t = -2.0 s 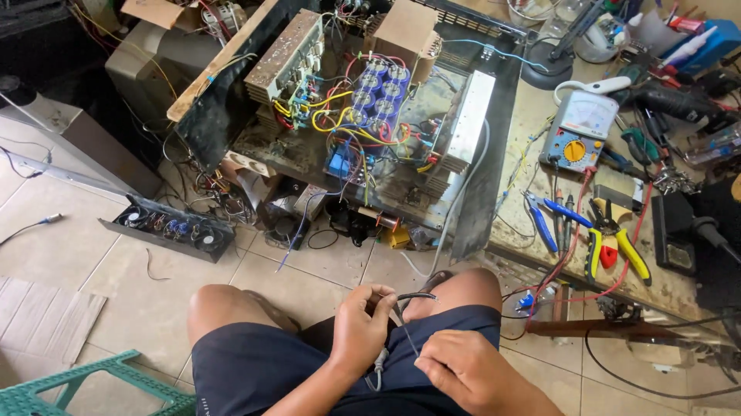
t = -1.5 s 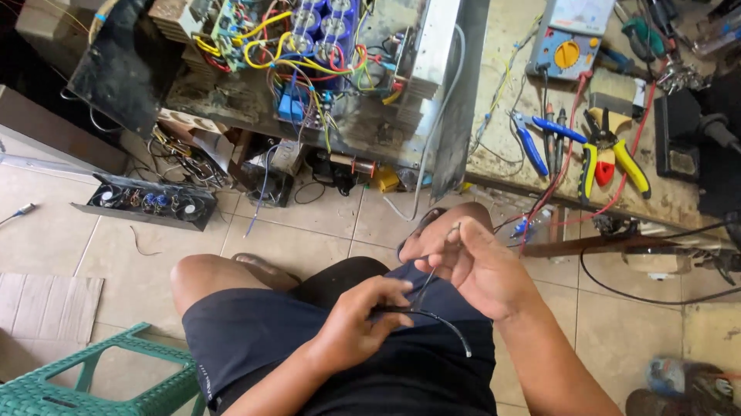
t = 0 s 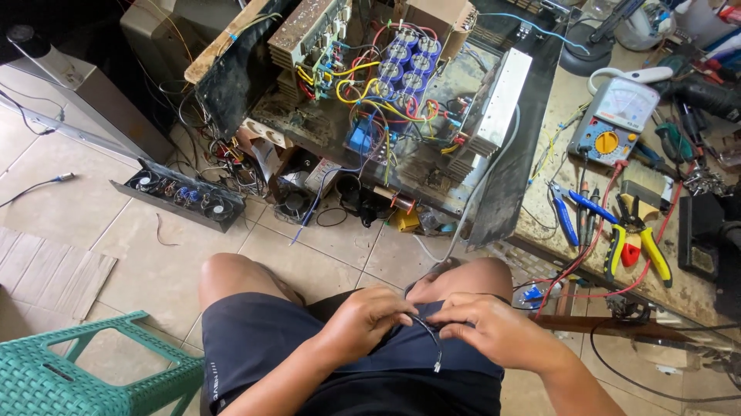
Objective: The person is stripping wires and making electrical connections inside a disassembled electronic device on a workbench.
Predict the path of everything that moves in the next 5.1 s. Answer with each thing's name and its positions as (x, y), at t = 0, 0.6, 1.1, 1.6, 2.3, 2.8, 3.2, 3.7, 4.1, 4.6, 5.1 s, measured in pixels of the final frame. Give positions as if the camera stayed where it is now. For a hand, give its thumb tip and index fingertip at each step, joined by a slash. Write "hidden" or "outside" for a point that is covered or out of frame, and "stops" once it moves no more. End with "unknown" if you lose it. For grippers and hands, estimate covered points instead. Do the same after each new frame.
short black-wrapped power cord with grey plug: (411, 317) (414, 327) (419, 337) (415, 326) (426, 309) (400, 301) (421, 297) (397, 282) (402, 281) (437, 330) (430, 351)
strip of black electrical tape: (423, 313) (425, 322) hidden hidden hidden (438, 296) (428, 300) (416, 305) (419, 317) (467, 319) (456, 306)
left hand: (412, 318)/(416, 314) (418, 332)/(415, 336) (415, 338)/(412, 341) (412, 325)/(410, 332) (420, 313)/(419, 308) (397, 300)/(393, 299) (416, 295)/(415, 295) (396, 282)/(394, 278) (400, 273)/(398, 277) (425, 322)/(428, 319) (432, 341)/(429, 344)
right hand: (439, 334)/(428, 325) (434, 308)/(423, 309) (436, 333)/(412, 327) (436, 335)/(439, 331) (454, 297)/(450, 317) (437, 301)/(432, 316) (460, 320)/(466, 325) (429, 325)/(427, 327) (428, 347)/(434, 347) (480, 318)/(489, 332) (455, 311)/(437, 303)

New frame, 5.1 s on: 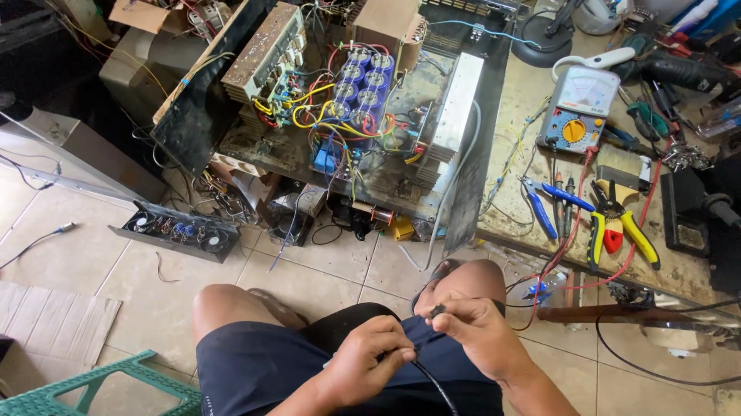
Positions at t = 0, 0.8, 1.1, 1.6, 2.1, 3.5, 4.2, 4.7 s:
short black-wrapped power cord with grey plug: (413, 362) (405, 348) (406, 347) (402, 346) (406, 335) (391, 329) (393, 340) (379, 290)
strip of black electrical tape: (437, 313) (420, 333) (419, 339) (416, 338) (412, 321) hidden (402, 318) (391, 318)
left hand: (414, 351)/(413, 355) (411, 336)/(406, 343) (410, 333)/(404, 339) (407, 336)/(404, 343) (401, 336)/(403, 329) (400, 340)/(402, 331) (387, 343)/(390, 343) (371, 294)/(373, 298)
right hand: (434, 318)/(419, 311) (429, 330)/(412, 321) (416, 348)/(423, 357) (420, 347)/(412, 337) (419, 315)/(411, 315) (418, 333)/(396, 317) (405, 307)/(399, 301) (399, 333)/(399, 327)

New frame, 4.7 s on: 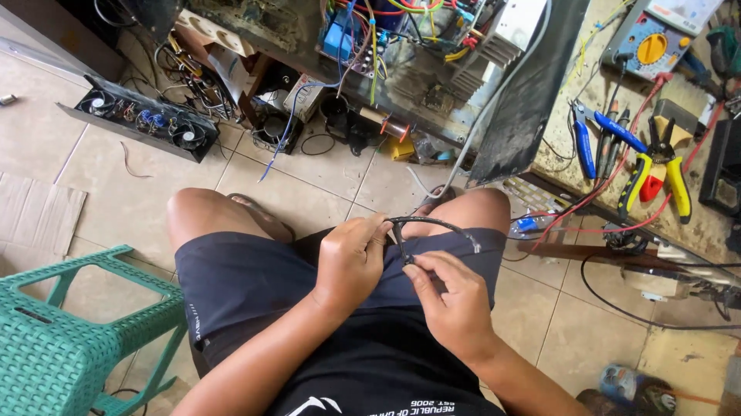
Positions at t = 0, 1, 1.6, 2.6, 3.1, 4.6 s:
short black-wrapped power cord with grey plug: (394, 222) (368, 220) (258, 182) (244, 205) (287, 210) (391, 200)
left hand: (384, 226)/(385, 229) (357, 226)/(363, 218) (257, 188)/(266, 178) (231, 195)/(225, 188) (277, 195)/(275, 184) (359, 149)/(351, 114)
right hand: (412, 271)/(412, 264) (417, 260)/(426, 259) (380, 217)/(383, 221) (356, 236)/(347, 234) (374, 264)/(362, 245) (489, 266)/(471, 253)

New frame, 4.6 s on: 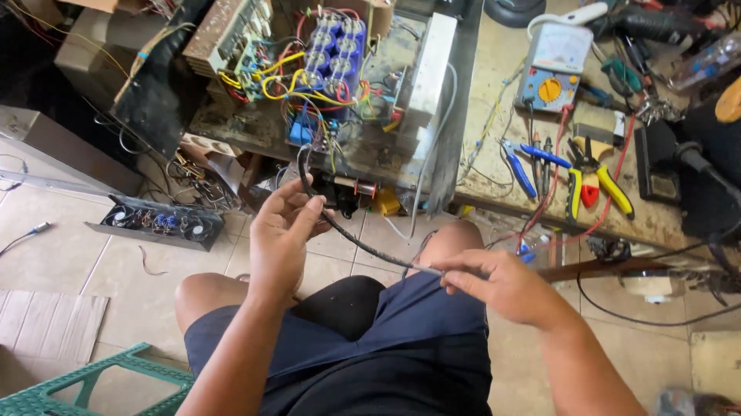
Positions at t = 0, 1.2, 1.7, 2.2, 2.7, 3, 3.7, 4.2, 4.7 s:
short black-wrapped power cord with grey plug: (353, 239) (430, 2) outside outside (433, 6) stops
left hand: (318, 203)/(310, 180) outside (394, 11)/(397, 4) stops
right hand: (447, 280)/(432, 272) outside outside outside outside outside outside stops

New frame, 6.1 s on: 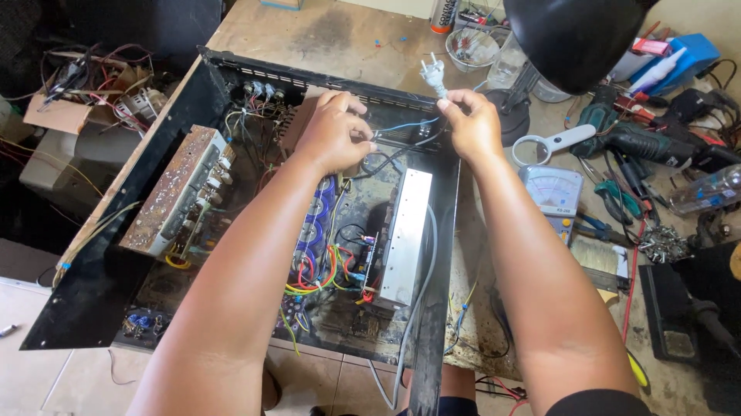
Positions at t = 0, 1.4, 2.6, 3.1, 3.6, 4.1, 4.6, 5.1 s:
short black-wrapped power cord with grey plug: (411, 148) (415, 144) (471, 232) outside outside outside outside outside
blue-handled wire cutters: (515, 317) (515, 317) (515, 317) (515, 317) (520, 310) (627, 375) outside outside
left hand: (369, 147)/(368, 138) (372, 146)/(369, 141) (449, 309)/(454, 297) outside outside outside outside outside
right hand: (441, 102)/(446, 97) (439, 104)/(444, 96) (526, 191)/(519, 191) outside (517, 338)/(533, 319) (626, 400)/(620, 389) outside outside

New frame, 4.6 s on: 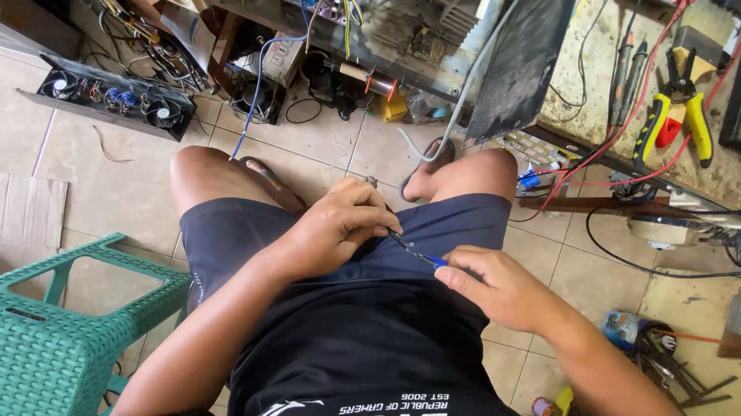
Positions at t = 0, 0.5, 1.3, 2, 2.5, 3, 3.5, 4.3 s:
blue-handled wire cutters: (434, 261) (428, 256) (426, 253) (415, 253) (408, 255) (416, 246) (405, 237) (404, 244)
right hand: (442, 270)/(454, 289) (439, 267)/(448, 284) (438, 267)/(450, 284) (435, 269)/(458, 284) (431, 268)/(456, 285) (438, 264)/(462, 270) (429, 258)/(457, 269) (429, 261)/(458, 279)

